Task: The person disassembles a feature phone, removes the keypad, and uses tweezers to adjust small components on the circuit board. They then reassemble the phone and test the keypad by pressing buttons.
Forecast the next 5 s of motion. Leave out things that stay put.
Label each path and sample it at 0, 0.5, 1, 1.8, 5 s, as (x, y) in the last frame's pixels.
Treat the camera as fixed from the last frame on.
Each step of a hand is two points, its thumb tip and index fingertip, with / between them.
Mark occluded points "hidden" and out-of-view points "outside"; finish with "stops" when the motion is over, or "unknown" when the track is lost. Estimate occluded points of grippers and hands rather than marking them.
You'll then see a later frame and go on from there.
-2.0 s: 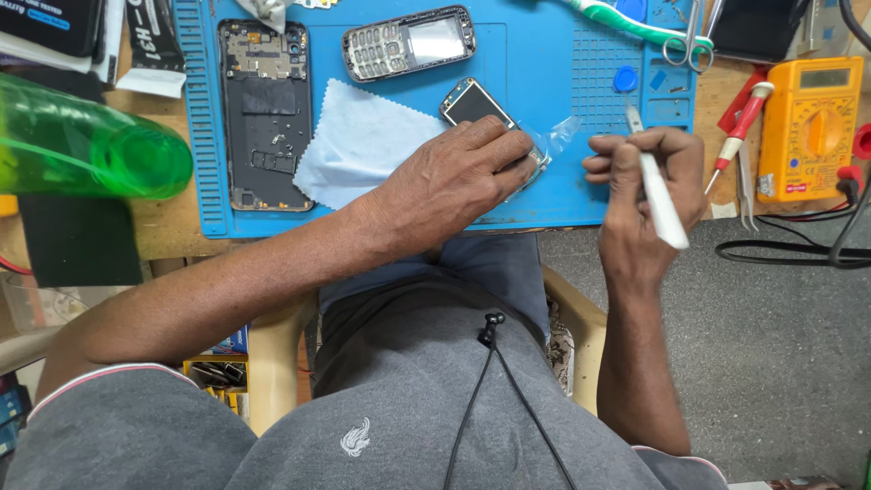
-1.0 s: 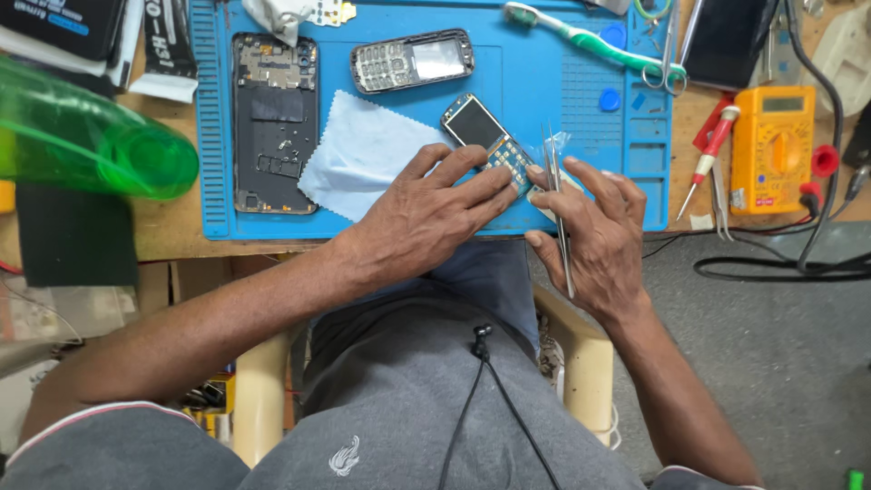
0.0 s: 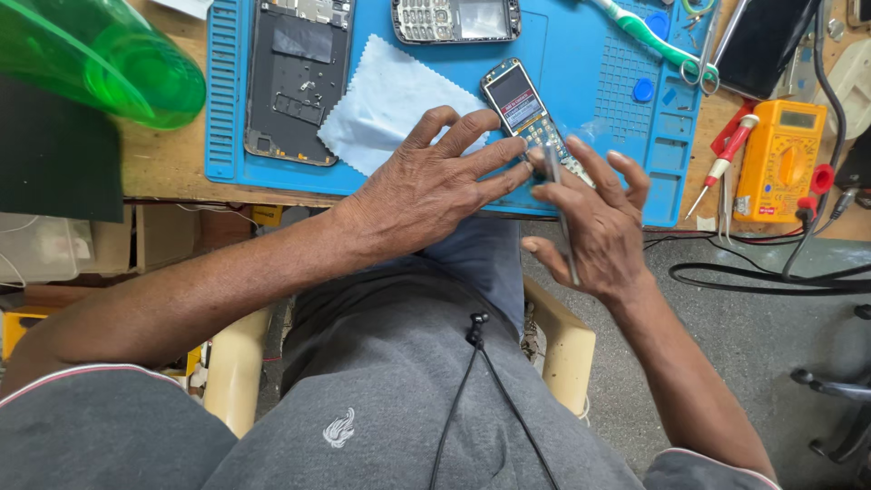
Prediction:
feature phone circuit board with screen: (525, 116) (536, 110) (551, 138) (576, 87) hidden
steel tweezers: (562, 211) (553, 207) (721, 121) (786, 96) (786, 96)
white keypad dome sheet: (577, 173) (593, 168) outside stops
left hand: (480, 192)/(525, 159) (488, 184)/(517, 157) (525, 125)/(577, 107) (551, 154)/(591, 122) unknown
right hand: (518, 239)/(542, 195) (509, 236)/(536, 188) (717, 140)/(709, 96) (620, 199)/(634, 151) unknown

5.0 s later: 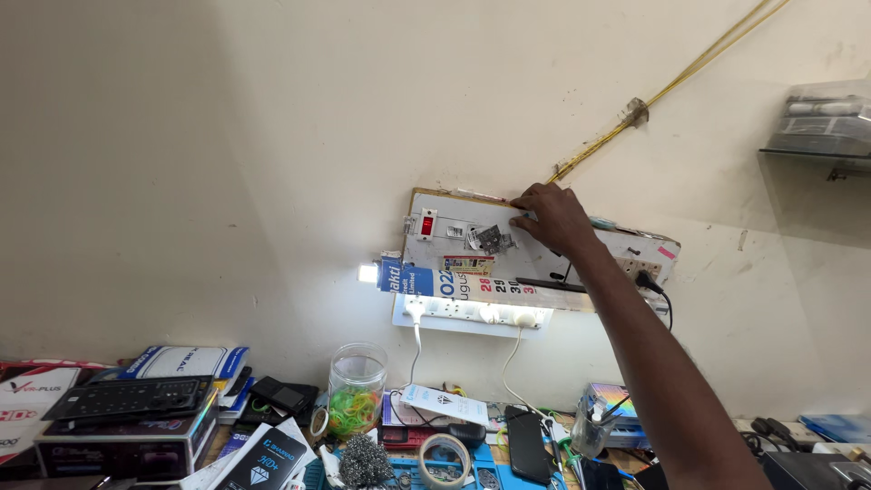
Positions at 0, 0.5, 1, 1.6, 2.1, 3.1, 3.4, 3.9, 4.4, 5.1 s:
feature phone circuit board with screen: hidden hidden hidden (487, 401) (487, 401) (484, 471) (482, 472) (475, 478) (474, 484) outside
feature phone front housing with keypad: (416, 478) (416, 478) (416, 478) (416, 478) (416, 478) (416, 478) (438, 477) outside stops
small scalpel blade: hidden hidden (483, 221) hidden hidden outside outside outside outside outside
right hand: (513, 222)/(515, 205) (510, 223)/(514, 203) (490, 227)/(489, 222) (492, 454)/(481, 436) outside outside outside outside outside outside

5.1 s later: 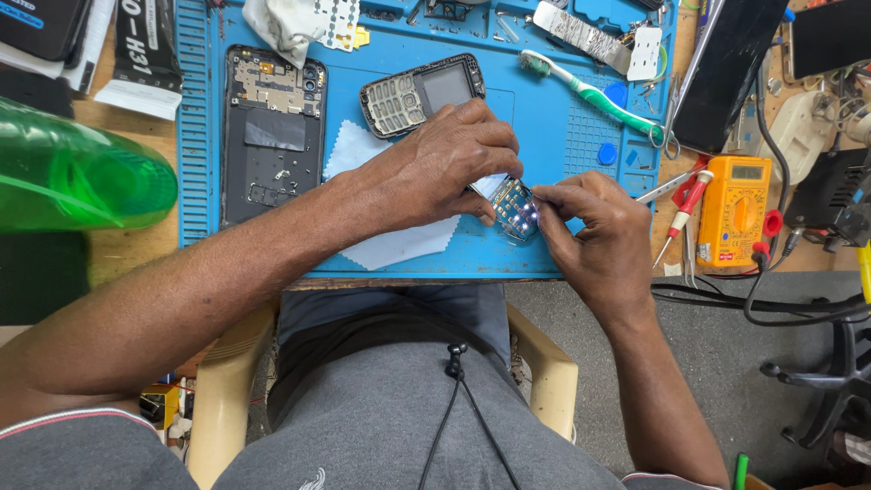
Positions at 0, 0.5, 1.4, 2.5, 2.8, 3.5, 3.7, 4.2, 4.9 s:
feature phone circuit board with screen: (504, 197) (502, 197) (502, 197) (515, 194) (523, 200) (516, 189) (513, 190) (513, 186) (528, 228)
small scalpel blade: (531, 192) (537, 197) (544, 207) (584, 202) (578, 194) (564, 174) (559, 163) (570, 152) (574, 292)
piece of clear tape: hidden hidden hidden (554, 187) (598, 169) (557, 154) (551, 143) (563, 130) (581, 265)
left hand: (485, 228)/(519, 178) (486, 228)/(518, 177) (485, 227)/(518, 178) (502, 282)/(527, 216) (502, 287)/(534, 228) (510, 286)/(536, 221) (510, 284)/(537, 223) (509, 276)/(536, 219) (517, 308)/(540, 291)
right hand: (539, 207)/(538, 189) (544, 210)/(543, 194) (555, 219)/(552, 205) (569, 201)/(572, 188) (597, 175)/(599, 165) (549, 186)/(551, 146) (549, 177)/(550, 139) (559, 172)/(561, 127) (549, 316)/(570, 258)

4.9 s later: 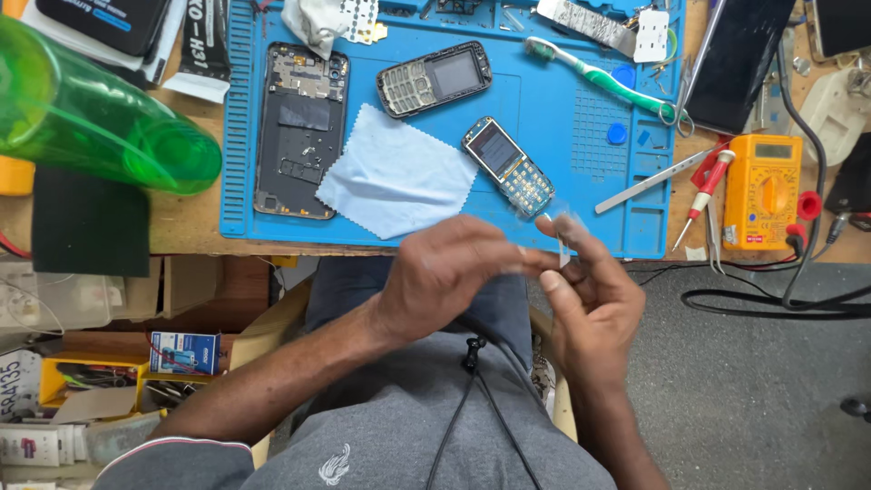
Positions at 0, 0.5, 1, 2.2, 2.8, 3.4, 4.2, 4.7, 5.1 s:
feature phone circuit board with screen: (508, 167) (508, 167) (507, 177) (505, 173) (507, 180) (505, 183) (515, 167) (555, 166) (563, 181)
small scalpel blade: (562, 252) (558, 215) (554, 181) (532, 175) hidden hidden hidden hidden hidden
left hand: (504, 262)/(523, 243) (469, 254)/(472, 245) (490, 222)/(511, 187) (493, 219)/(509, 174) (493, 221)/(504, 194) (489, 222)/(511, 188) (428, 256)/(439, 250) (380, 229)/(389, 241) (423, 205)/(440, 199)
right hand: (539, 276)/(558, 220) (555, 265)/(560, 244) (553, 185)/(553, 167) (538, 183)/(539, 171) (559, 170)/(550, 152) (547, 161)/(553, 163) (487, 291)/(504, 268) (572, 206)/(594, 120) (645, 216)/(704, 134)

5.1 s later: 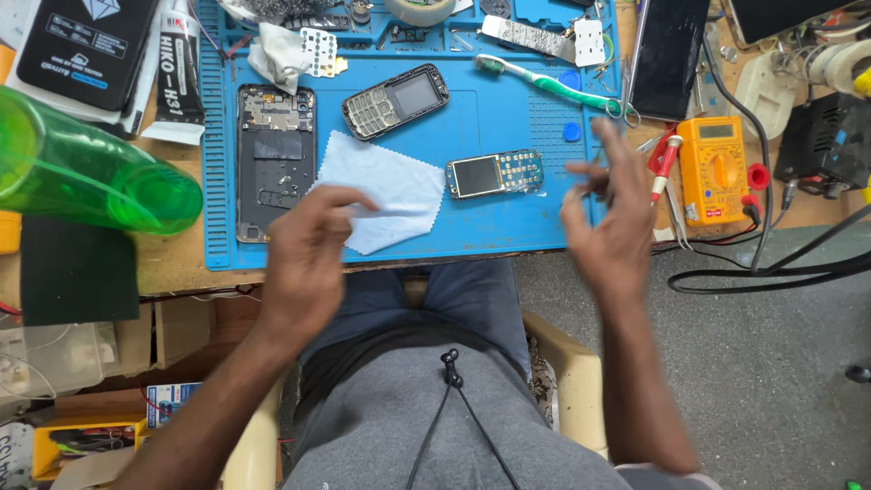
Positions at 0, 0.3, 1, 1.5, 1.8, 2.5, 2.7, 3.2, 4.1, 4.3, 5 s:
feature phone circuit board with screen: (494, 174) (493, 182) (475, 167) (475, 167) (480, 167) (483, 171) (481, 171) (480, 172) (472, 165) (471, 163) (471, 156)
small scalpel blade: hidden hidden hidden hidden (496, 130) (476, 125) (474, 126) stops
left hand: (364, 206)/(381, 201) (469, 184)/(448, 176) (440, 216)/(457, 204) (408, 170)/(391, 191) (438, 160)/(460, 137) (446, 162)/(455, 144) (443, 163)/(455, 142) (438, 161)/(460, 128) (436, 159)/(452, 120) (440, 163)/(454, 136) (441, 156)/(452, 129)
right hand: (569, 194)/(598, 117) (508, 254)/(563, 188) (545, 178)/(547, 150) (532, 191)/(530, 173) (503, 139)/(503, 124) (480, 132)/(479, 121) (478, 132)/(479, 122) (476, 135)/(477, 125) stops

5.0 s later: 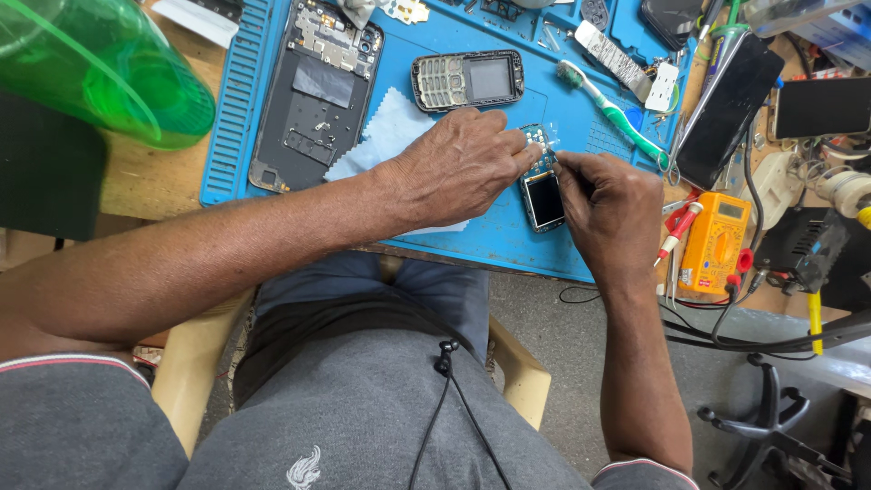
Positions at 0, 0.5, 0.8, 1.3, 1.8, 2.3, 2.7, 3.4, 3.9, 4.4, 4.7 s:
small scalpel blade: (554, 155) (566, 163) (564, 159) (569, 139) (574, 122) (564, 125) (583, 127) (574, 95) (570, 95) (587, 107) (598, 116)
left hand: (508, 167)/(530, 143) (508, 167)/(519, 148) (508, 166)/(522, 143) (508, 166)/(530, 143) (501, 172)/(531, 148) (497, 172)/(525, 150) (498, 170)/(532, 146) (498, 170)/(531, 153) (496, 171)/(528, 156) (517, 158)/(537, 139) (550, 152)/(548, 141)
right hand: (556, 167)/(561, 154) (563, 167)/(568, 157) (565, 163)/(570, 151) (602, 124)/(590, 109) (551, 138)/(564, 94) (553, 133)/(561, 91) (570, 133)/(575, 99) (555, 154)/(567, 73) (554, 150)/(563, 76) (581, 171)/(616, 93) (574, 171)/(617, 84)

